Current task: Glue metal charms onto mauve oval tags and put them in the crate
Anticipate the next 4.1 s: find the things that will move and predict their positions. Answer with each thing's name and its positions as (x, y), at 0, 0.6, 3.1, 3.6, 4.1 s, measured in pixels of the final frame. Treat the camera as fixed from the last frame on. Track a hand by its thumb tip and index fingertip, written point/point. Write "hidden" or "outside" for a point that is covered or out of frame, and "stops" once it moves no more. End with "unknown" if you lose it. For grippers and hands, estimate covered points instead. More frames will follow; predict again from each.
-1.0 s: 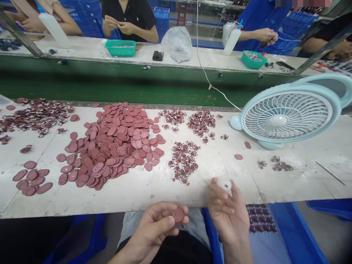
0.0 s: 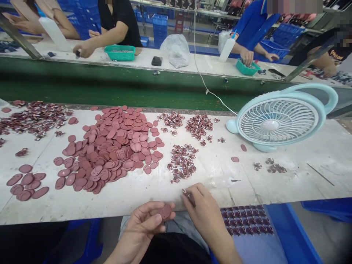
mauve oval tag: (166, 212) (178, 216) (234, 256) (227, 252) hidden
metal charm: (185, 193) (182, 216) (234, 256) (227, 251) hidden
left hand: (164, 213)/(165, 206) (175, 225)/(173, 216) unknown
right hand: (185, 195)/(185, 195) (180, 222)/(174, 222) outside/(230, 255) (227, 256)/(222, 249) (250, 224)/(221, 216)

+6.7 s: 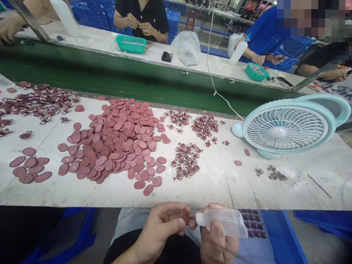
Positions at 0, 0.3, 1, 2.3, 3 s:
clear glue bottle: (222, 222) (223, 208) (226, 184) stops
mauve oval tag: (185, 216) (185, 217) (172, 206) (175, 213) (180, 213)
metal charm: hidden hidden hidden (190, 216) (185, 210)
left hand: (188, 220)/(188, 209) (189, 221)/(188, 210) (168, 206)/(168, 200) (176, 218)/(172, 208) (182, 218)/(179, 221)

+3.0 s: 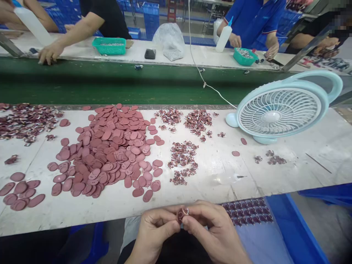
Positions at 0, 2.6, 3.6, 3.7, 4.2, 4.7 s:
clear glue bottle: (224, 178) (224, 178) (213, 210) (216, 209) (214, 216) (236, 215)
mauve oval tag: (181, 215) (232, 241) hidden hidden hidden hidden
mauve oval tag: hidden (171, 212) (189, 216) stops
metal charm: (185, 213) (232, 240) hidden hidden hidden hidden
left hand: (181, 222)/(179, 225) (170, 208)/(172, 205) (193, 216)/(187, 214) (195, 218)/(191, 215) (202, 231)/(199, 233) (191, 223)/(192, 208)
right hand: (184, 221)/(179, 219) (246, 224)/(240, 220) (222, 202)/(206, 209) (224, 200)/(207, 206) (221, 204)/(202, 216) (235, 216)/(221, 202)

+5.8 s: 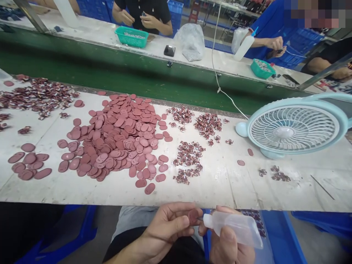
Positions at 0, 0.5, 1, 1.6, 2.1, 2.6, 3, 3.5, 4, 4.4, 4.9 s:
clear glue bottle: (234, 228) (235, 230) (236, 235) (225, 181) stops
mauve oval tag: (193, 216) (193, 216) (192, 216) (178, 207) (166, 201) (162, 201) (168, 206) (177, 212) (182, 216) (184, 215) (187, 212)
metal charm: hidden hidden hidden hidden (186, 183) (193, 195) (197, 194) (196, 216) (190, 216) (189, 214) (191, 210)
left hand: (192, 217)/(198, 208) (190, 216)/(195, 207) (192, 216)/(196, 207) (176, 206)/(182, 199) (165, 199)/(169, 192) (161, 200)/(165, 193) (167, 205)/(170, 197) (176, 214)/(179, 201) (183, 224)/(184, 207) (182, 220)/(180, 221) (186, 219)/(184, 221)
right hand: (222, 222)/(222, 210) (226, 228)/(222, 211) (225, 232)/(221, 213) (241, 194)/(222, 189) (196, 191)/(188, 188) (199, 194)/(189, 193) (199, 196)/(192, 192) (201, 218)/(196, 204) (190, 224)/(188, 218) (188, 223)/(187, 217) (189, 222)/(190, 213)

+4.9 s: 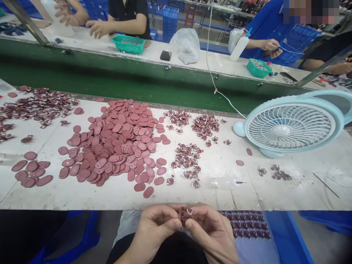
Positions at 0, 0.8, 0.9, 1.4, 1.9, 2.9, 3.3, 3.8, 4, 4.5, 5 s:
clear glue bottle: (223, 182) (223, 182) (223, 182) (223, 182) (223, 182) (222, 231) (223, 232) (229, 223) (227, 192) (226, 185) (226, 185)
mauve oval tag: (184, 215) (240, 246) (237, 247) (234, 243) hidden hidden hidden hidden hidden hidden hidden
mauve oval tag: hidden (158, 184) (159, 187) (164, 197) (169, 210) (184, 216) (183, 215) (183, 216) (180, 213) (157, 209) (162, 208)
metal charm: (188, 213) (239, 245) (237, 246) (234, 242) hidden hidden hidden hidden hidden hidden hidden
metal charm: (171, 180) (171, 180) (171, 180) (171, 180) (171, 180) (171, 180) (171, 180) (171, 180) (171, 180) (171, 180) (177, 209)
left hand: (182, 222)/(181, 224) (162, 190)/(160, 184) (162, 192)/(159, 185) (165, 197)/(159, 196) (170, 210)/(169, 199) (182, 221)/(185, 207) (181, 218)/(184, 207) (181, 219)/(184, 207) (178, 216)/(183, 205) (156, 209)/(160, 199) (161, 212)/(163, 200)
right hand: (186, 225)/(187, 216) (240, 250)/(240, 249) (237, 250)/(237, 248) (236, 244)/(236, 244) (256, 234)/(242, 229) (211, 226)/(213, 212) (215, 227)/(214, 212) (227, 217)/(219, 206) (235, 188)/(224, 184) (174, 185)/(174, 182) (174, 213)/(170, 206)

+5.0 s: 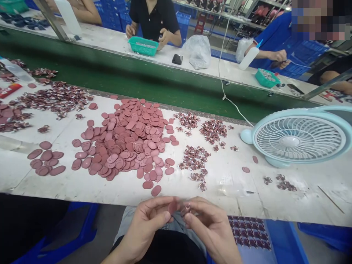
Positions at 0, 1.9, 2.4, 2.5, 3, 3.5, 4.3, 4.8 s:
clear glue bottle: (233, 191) (233, 191) (233, 191) (233, 191) (235, 191) (235, 238) (232, 241) (239, 232)
mauve oval tag: (173, 207) (241, 259) (229, 259) (229, 258) hidden hidden hidden hidden
mauve oval tag: hidden hidden hidden hidden (186, 216) (193, 221) stops
metal charm: (186, 209) (241, 258) (228, 258) (228, 258) hidden hidden hidden hidden
right hand: (185, 213)/(181, 206) (241, 262)/(246, 260) (227, 260)/(228, 259) (229, 260)/(229, 260) (250, 195)/(231, 186) (225, 236)/(226, 218) (219, 234)/(223, 218) (231, 225)/(224, 215)

